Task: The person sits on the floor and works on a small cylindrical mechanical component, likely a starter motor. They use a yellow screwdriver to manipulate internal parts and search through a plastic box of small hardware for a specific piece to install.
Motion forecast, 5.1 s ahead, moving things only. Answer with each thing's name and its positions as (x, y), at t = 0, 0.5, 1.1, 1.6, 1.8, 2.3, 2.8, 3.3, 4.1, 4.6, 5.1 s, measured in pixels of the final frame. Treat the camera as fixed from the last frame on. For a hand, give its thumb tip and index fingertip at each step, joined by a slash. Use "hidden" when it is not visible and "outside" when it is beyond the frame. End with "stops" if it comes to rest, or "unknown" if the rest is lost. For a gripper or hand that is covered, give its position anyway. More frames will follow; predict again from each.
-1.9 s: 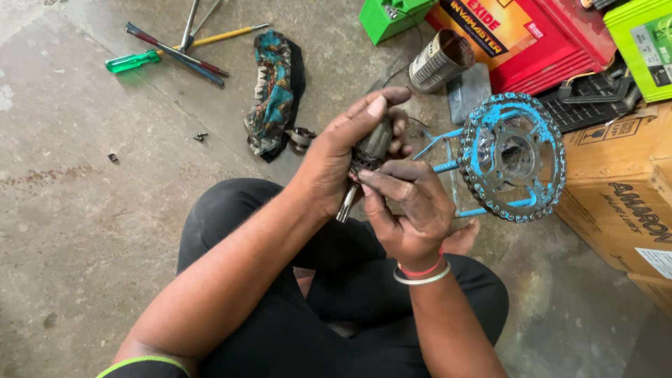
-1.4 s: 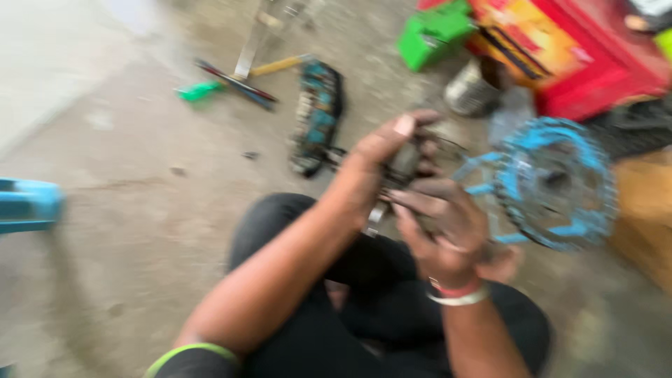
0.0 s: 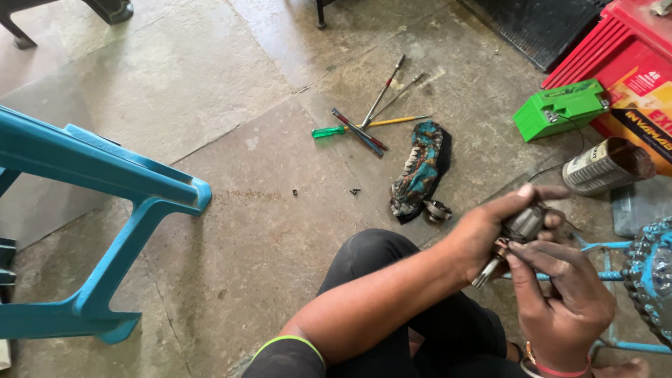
metal motor armature with copper commutator: (518, 231) (511, 232) (510, 230) (513, 228) (503, 218) (507, 223) (515, 231) (481, 214) (545, 236) (470, 192) (478, 207)
yellow screwdriver shaft: (392, 121) (392, 121) (392, 121) (392, 121) (392, 121) (392, 121) (392, 121) (392, 121) (392, 121) (392, 139) (444, 192)
green screwdriver handle: (329, 132) (329, 132) (329, 132) (329, 132) (329, 132) (329, 132) (329, 132) (329, 132) (329, 132) (331, 133) (409, 156)
red-handled T wrench: (380, 98) (380, 98) (380, 98) (380, 98) (380, 98) (380, 98) (380, 98) (380, 98) (380, 98) (380, 98) (413, 122)
blue-handled T wrench: (362, 133) (362, 133) (362, 133) (362, 133) (362, 133) (362, 133) (362, 133) (362, 133) (362, 133) (362, 133) (418, 169)
patterned teal and black rag: (421, 170) (421, 170) (421, 170) (421, 170) (421, 170) (421, 170) (421, 170) (421, 170) (421, 170) (421, 170) (422, 202)
left hand: (527, 188)/(561, 197) (527, 192)/(542, 202) (521, 194)/(537, 209) (520, 189)/(551, 199) (518, 185)/(550, 194) (516, 189)/(552, 199) (524, 190)/(562, 205) (492, 171)/(527, 176) (534, 189)/(565, 197) (462, 158)/(490, 155) (472, 170)/(487, 171)
right hand: (518, 261)/(529, 255) (515, 255)/(523, 251) (510, 253)/(516, 245) (506, 256)/(513, 249) (508, 253)/(514, 246) (509, 258)/(516, 250) (518, 261)/(524, 256) (529, 260)/(529, 253) (449, 211)/(456, 205) (396, 148)/(398, 141) (484, 226)/(480, 213)

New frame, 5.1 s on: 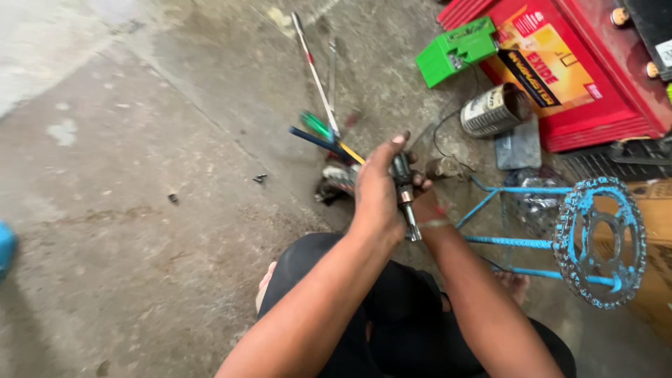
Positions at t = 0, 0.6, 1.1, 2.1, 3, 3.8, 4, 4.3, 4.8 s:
metal motor armature with copper commutator: (402, 181) (365, 162) (350, 167) (355, 154) (459, 211) (478, 234) stops
yellow screwdriver shaft: (355, 155) (400, 178) (388, 189) (513, 344) (531, 338) (539, 363) stops
green screwdriver handle: (316, 125) (404, 140) (391, 132) (480, 205) stops
red-handled T wrench: (318, 84) (401, 152) stops
blue-handled T wrench: (331, 142) (334, 179) stops
patterned teal and black rag: (341, 181) (359, 222) stops
left hand: (394, 141)/(405, 137) (365, 126)/(366, 131) (376, 124)/(380, 89) (362, 128)/(365, 131) (468, 192)/(480, 152) (471, 190)/(505, 185) (476, 194)/(508, 186) (481, 198)/(505, 184) (485, 205)/(500, 197)
right hand: (395, 182)/(389, 168) (393, 190)/(385, 186) (376, 202)/(371, 193) (500, 361)/(486, 316) (478, 288)/(482, 267) (494, 321)/(496, 298) (494, 322)/(496, 302) (497, 321)/(499, 305) (488, 302)/(496, 301)

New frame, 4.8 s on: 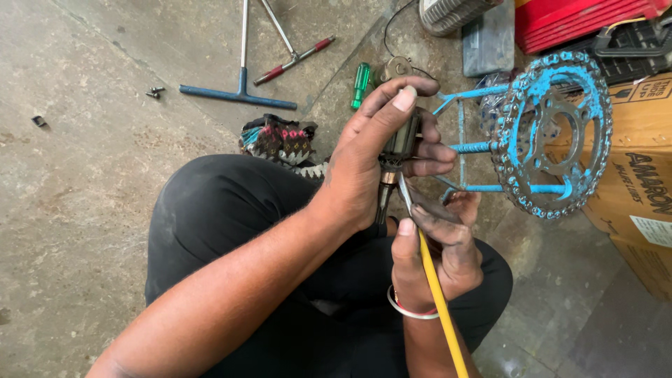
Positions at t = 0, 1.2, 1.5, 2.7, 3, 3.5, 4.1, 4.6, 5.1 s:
metal motor armature with copper commutator: (397, 145) (391, 147) (390, 147) (384, 143) (383, 145) (388, 147) (350, 145) (359, 149) (362, 140)
yellow screwdriver shaft: (437, 289) (433, 303) (435, 301) (440, 304) (444, 307) (441, 309) (434, 303) (444, 307) (438, 303)
left hand: (402, 97)/(429, 89) (390, 86)/(436, 88) (394, 92)/(432, 90) (385, 90)/(416, 93) (384, 91)/(413, 94) (392, 99)/(416, 108) (351, 94)/(370, 102) (360, 103)/(378, 109) (360, 94)/(383, 97)
right hand: (409, 221)/(418, 218) (404, 238)/(415, 230) (403, 230)/(415, 228) (398, 228)/(406, 223) (396, 228)/(406, 221) (391, 223)/(404, 219) (369, 218)/(386, 220) (376, 217)/(391, 217) (376, 220)/(387, 220)

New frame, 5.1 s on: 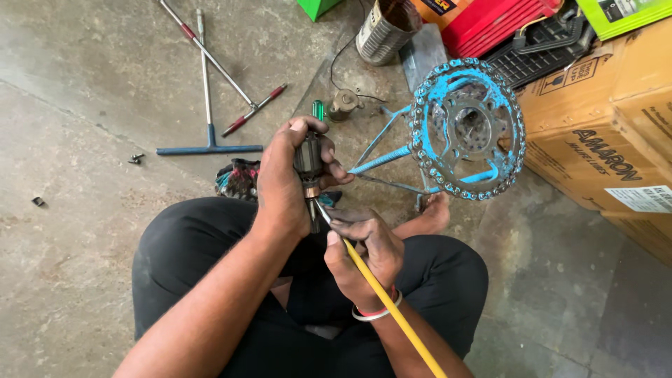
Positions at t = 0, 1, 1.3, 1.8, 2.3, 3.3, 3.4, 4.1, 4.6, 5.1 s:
metal motor armature with copper commutator: (309, 165) (311, 166) (315, 165) (309, 164) (191, 119) (218, 134) (226, 137) (230, 142) (243, 137) (256, 139)
yellow screwdriver shaft: (381, 292) (376, 293) (377, 293) (379, 295) (301, 145) (279, 143) stops
blue stool with sprocket and chain top: (465, 129) (465, 129) (465, 129) (465, 129) (465, 129) (573, 138) (587, 150) stops
translucent blue plastic hardware box: (424, 57) (424, 57) (424, 57) (424, 57) (424, 57) (424, 57) (424, 57) (407, 82) (385, 135) (387, 133)
left hand: (297, 127)/(320, 126) (293, 112)/(324, 129) (302, 116)/(329, 132) (293, 112)/(323, 129) (139, 83)/(174, 88) (179, 92)/(208, 100) (188, 94)/(217, 103) (202, 103)/(228, 114) (218, 98)/(241, 107) (231, 101)/(253, 110)
right hand: (333, 233)/(343, 230) (340, 235)/(349, 227) (340, 233)/(349, 226) (337, 233)/(346, 232) (323, 185)/(329, 181) (444, 212)/(449, 212) (441, 212)/(447, 210) (392, 118)/(426, 83) (374, 163)/(387, 115) (376, 150)/(385, 107)

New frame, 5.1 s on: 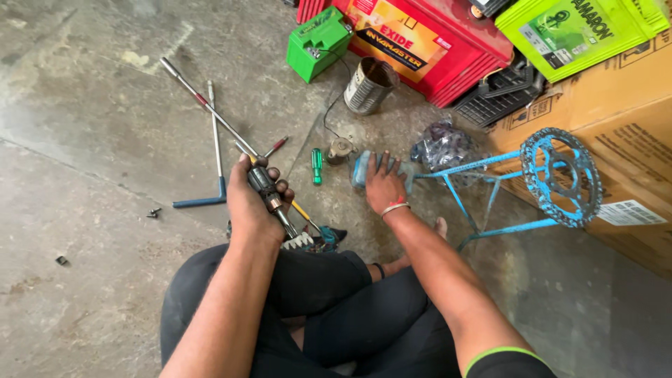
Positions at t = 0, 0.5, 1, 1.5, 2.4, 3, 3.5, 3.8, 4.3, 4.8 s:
metal motor armature with copper commutator: (266, 188) (258, 191) (249, 196) (250, 198) (254, 200) stops
reddish sandpaper piece: hidden (391, 184) (391, 171) (422, 150) (381, 162) (390, 163) stops
right hand: (370, 189)/(375, 150) (408, 146)/(421, 137) (389, 176)/(391, 171) (422, 152)/(431, 134) (382, 167)/(383, 163) (375, 186)/(364, 177) (381, 193)/(366, 189) (396, 186)/(398, 185) (399, 190)/(400, 196) (381, 185)/(387, 166)

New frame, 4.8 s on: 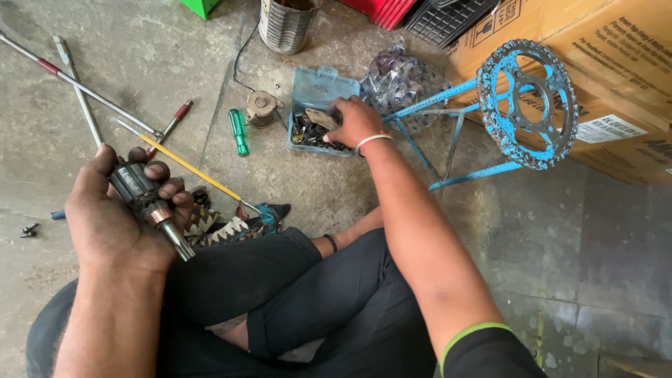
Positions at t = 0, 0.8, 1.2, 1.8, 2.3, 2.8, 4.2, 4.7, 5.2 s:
right hand: (328, 135)/(333, 111) (339, 116)/(341, 104) (338, 119)/(340, 108) (357, 139)/(351, 139) (373, 130)/(360, 125) (367, 127)/(351, 127) (356, 147)/(346, 152) (361, 137)/(360, 139) (340, 130)/(341, 133)

